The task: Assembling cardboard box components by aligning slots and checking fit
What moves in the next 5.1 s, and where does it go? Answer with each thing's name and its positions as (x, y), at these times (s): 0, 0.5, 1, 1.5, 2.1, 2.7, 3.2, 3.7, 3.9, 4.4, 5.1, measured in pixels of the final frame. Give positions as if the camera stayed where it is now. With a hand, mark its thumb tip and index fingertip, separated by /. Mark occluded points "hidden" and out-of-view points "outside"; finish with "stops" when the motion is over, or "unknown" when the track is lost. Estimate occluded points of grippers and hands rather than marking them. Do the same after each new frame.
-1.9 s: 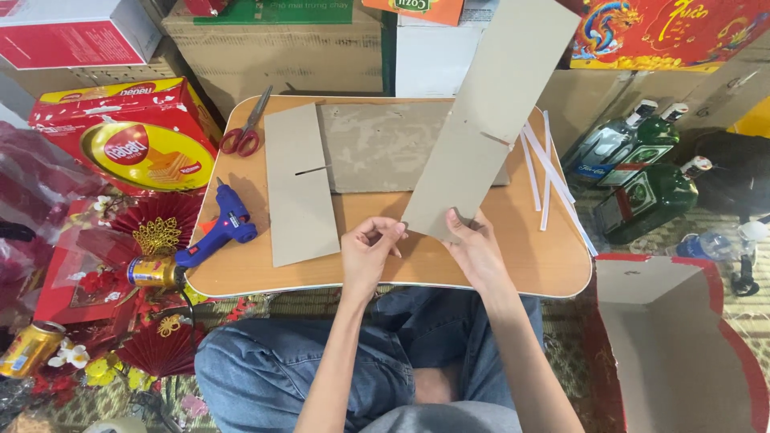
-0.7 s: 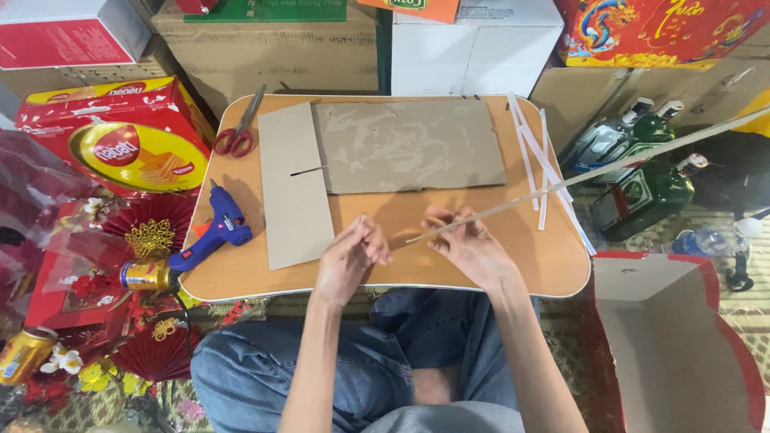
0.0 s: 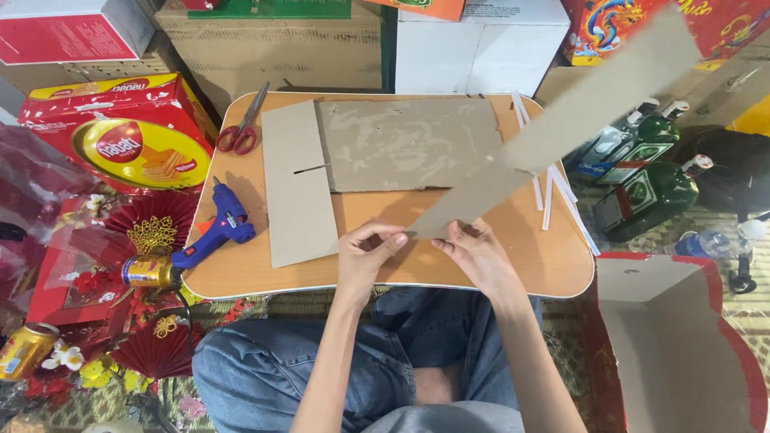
long slotted cardboard strip: (515, 165) (472, 140) (462, 142) (457, 143) (395, 124) (396, 120) (369, 118) (318, 123) (322, 119) (342, 117) (360, 120)
left hand: (410, 241)/(403, 229) (398, 226)/(390, 226) (385, 224)/(388, 234) (373, 219)/(383, 236) (367, 222)/(380, 229) (369, 221)/(384, 224) (355, 215)/(370, 216) (337, 220)/(343, 229) (340, 218)/(350, 226) (349, 217)/(358, 217) (352, 219)/(359, 226)
right hand: (456, 226)/(452, 214) (441, 226)/(439, 217) (439, 226)/(437, 222) (441, 222)/(438, 219) (431, 243)/(432, 235) (424, 239)/(432, 242) (441, 220)/(438, 230) (557, 297)/(565, 304) (512, 272)/(502, 267) (397, 232)/(405, 216) (401, 224)/(411, 233)

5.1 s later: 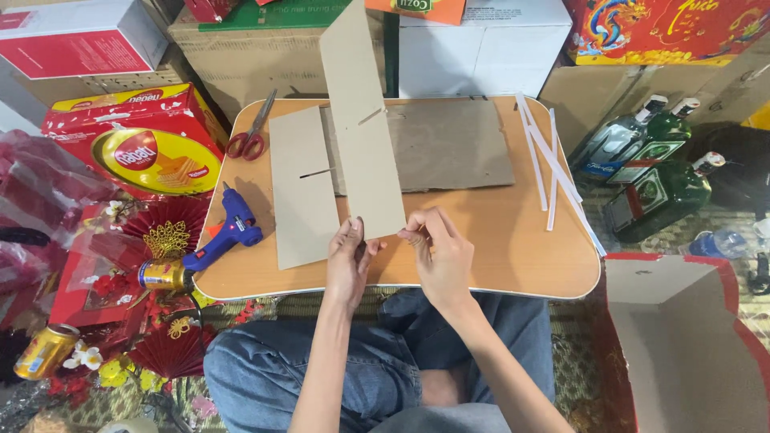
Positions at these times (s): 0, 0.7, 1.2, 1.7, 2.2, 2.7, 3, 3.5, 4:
long slotted cardboard strip: (360, 124) (365, 128) (371, 120) (396, 125) (427, 138) (442, 148) (433, 175) (412, 234) (412, 237)
left hand: (354, 221)/(361, 228) (356, 222)/(365, 225) (363, 223)/(372, 226) (374, 224)/(383, 230) (387, 231)/(396, 239) (415, 247)/(408, 264) (406, 243)/(400, 271) (394, 229)/(402, 232) (388, 231)/(397, 229)
right hand: (400, 224)/(410, 233) (433, 221)/(426, 231) (636, 240)/(616, 246) (450, 225)/(449, 207) (465, 175)/(467, 168) (487, 158)/(485, 152) (474, 181)/(470, 177) (444, 231)/(450, 235) (441, 229)/(441, 243)

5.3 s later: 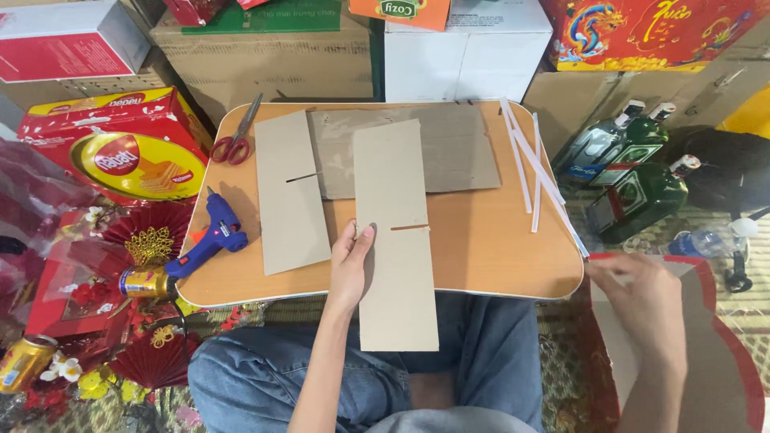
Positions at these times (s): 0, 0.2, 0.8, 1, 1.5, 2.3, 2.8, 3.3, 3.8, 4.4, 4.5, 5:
long slotted cardboard strip: (392, 229) (392, 227) (387, 228) (385, 228) (376, 226) (379, 229) (376, 224) (372, 224) (387, 231) (396, 235) (397, 236) (391, 230)
left hand: (370, 230)/(379, 230) (368, 228)/(376, 221) (360, 223)/(373, 222) (360, 224)/(371, 223) (353, 224)/(361, 222) (353, 224)/(361, 221) (353, 223)/(359, 218) (349, 224)/(357, 220) (360, 226)/(366, 224) (372, 230)/(377, 240) (371, 230)/(377, 239) (363, 223)/(357, 224)
right hand: (590, 277)/(593, 267) (533, 245)/(534, 244) (422, 230)/(418, 230) (418, 228)/(412, 230) (416, 226)/(404, 227) (411, 227)/(412, 235) (434, 209)/(425, 224) (615, 217)/(581, 201) (422, 240)/(423, 235) (439, 235)/(432, 241) (454, 228)/(446, 235) (525, 220)/(507, 211)

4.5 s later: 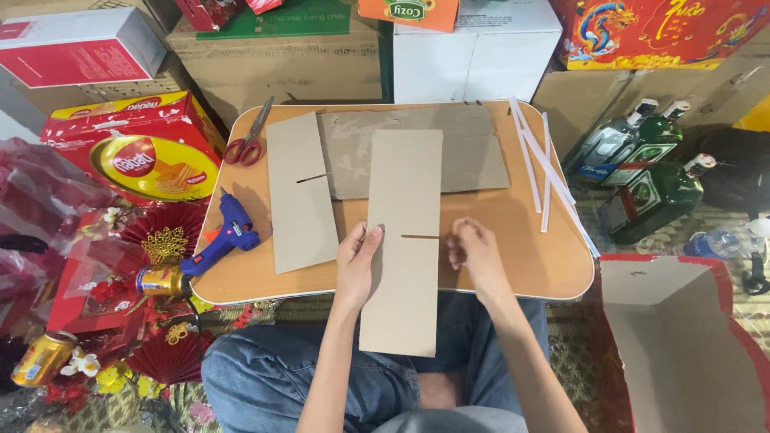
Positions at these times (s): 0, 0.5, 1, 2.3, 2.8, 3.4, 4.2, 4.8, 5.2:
long slotted cardboard strip: (402, 236) (396, 230) (411, 231) (432, 223) stops
left hand: (376, 230)/(382, 239) (368, 224)/(363, 224) (374, 227)/(382, 227) (391, 242)/(395, 236) (365, 228)/(379, 230) (395, 237)/(401, 239) (389, 235)/(399, 236) (390, 235)/(399, 239) (397, 247)/(403, 255)
right hand: (458, 228)/(451, 234) (528, 219)/(510, 210) (420, 234)/(419, 227) (448, 222)/(445, 211) (441, 221)/(438, 218) stops

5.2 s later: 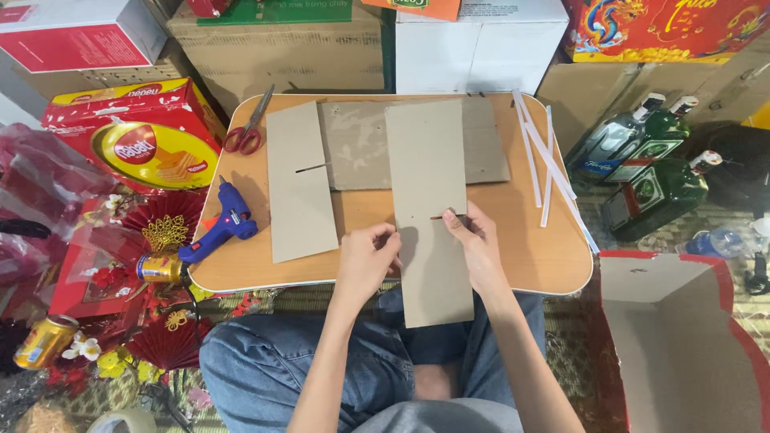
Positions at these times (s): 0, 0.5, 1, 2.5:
long slotted cardboard strip: (431, 218) (428, 218) (433, 214) (448, 209)
left hand: (398, 239)/(404, 247) (393, 239)/(394, 246) (397, 235)/(399, 230) (370, 248)/(385, 237)
right hand: (441, 213)/(439, 205) (442, 215)/(439, 212) (443, 210)/(441, 200) (465, 210)/(457, 209)

